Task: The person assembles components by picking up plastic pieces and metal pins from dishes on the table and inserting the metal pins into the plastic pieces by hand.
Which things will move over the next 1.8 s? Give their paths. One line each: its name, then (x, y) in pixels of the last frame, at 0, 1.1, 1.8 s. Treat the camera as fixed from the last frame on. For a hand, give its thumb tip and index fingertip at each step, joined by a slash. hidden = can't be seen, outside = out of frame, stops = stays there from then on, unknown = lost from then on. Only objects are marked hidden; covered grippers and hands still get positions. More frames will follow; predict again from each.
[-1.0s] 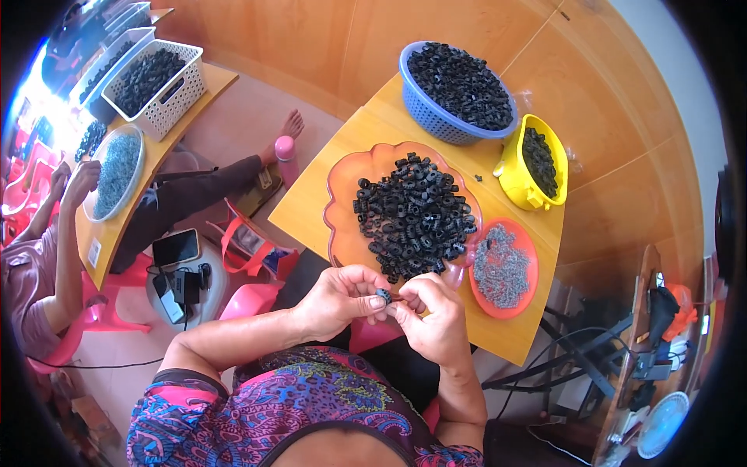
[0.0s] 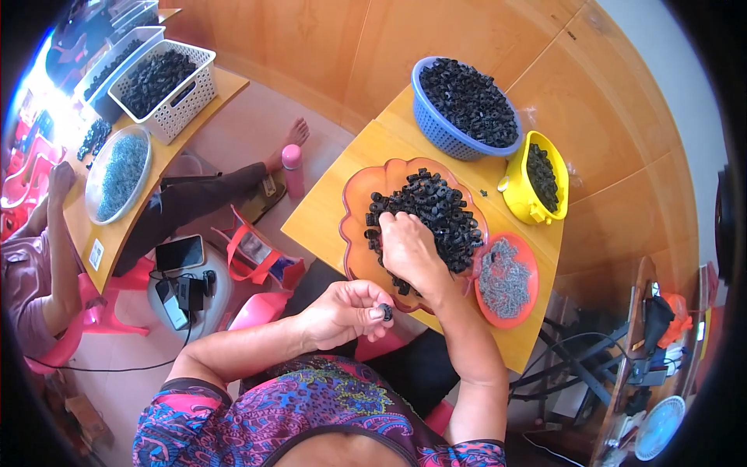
small black plastic piece: (386, 312) (413, 297) (412, 301)
left hand: (379, 312)/(388, 306) (412, 299)/(415, 292) (410, 307)/(416, 301)
right hand: (392, 237)/(393, 229) (428, 307)/(427, 303) (425, 315)/(425, 298)

